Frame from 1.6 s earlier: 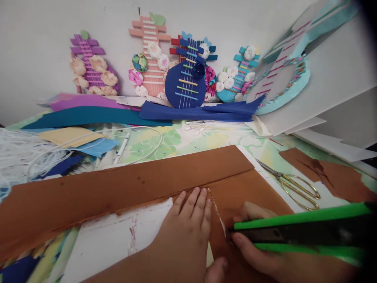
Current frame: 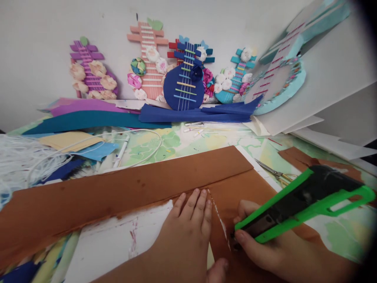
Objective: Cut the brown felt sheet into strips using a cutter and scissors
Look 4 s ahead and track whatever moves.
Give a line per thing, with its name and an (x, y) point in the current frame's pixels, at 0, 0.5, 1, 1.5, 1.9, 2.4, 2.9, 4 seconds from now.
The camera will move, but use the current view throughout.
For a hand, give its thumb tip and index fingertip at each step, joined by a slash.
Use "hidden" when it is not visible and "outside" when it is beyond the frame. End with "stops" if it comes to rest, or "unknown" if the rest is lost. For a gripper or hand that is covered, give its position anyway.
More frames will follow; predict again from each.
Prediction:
green and black utility cutter: (292, 208) (293, 213) (287, 215) (279, 197) (255, 195) (271, 206) (280, 215) (290, 218)
right hand: (236, 230)/(241, 233) (234, 236)/(238, 235) (232, 241)/(235, 241) (234, 225)/(241, 232) (233, 220)/(242, 223) (243, 231)/(252, 233) (242, 239)/(251, 243) (249, 245)/(256, 249)

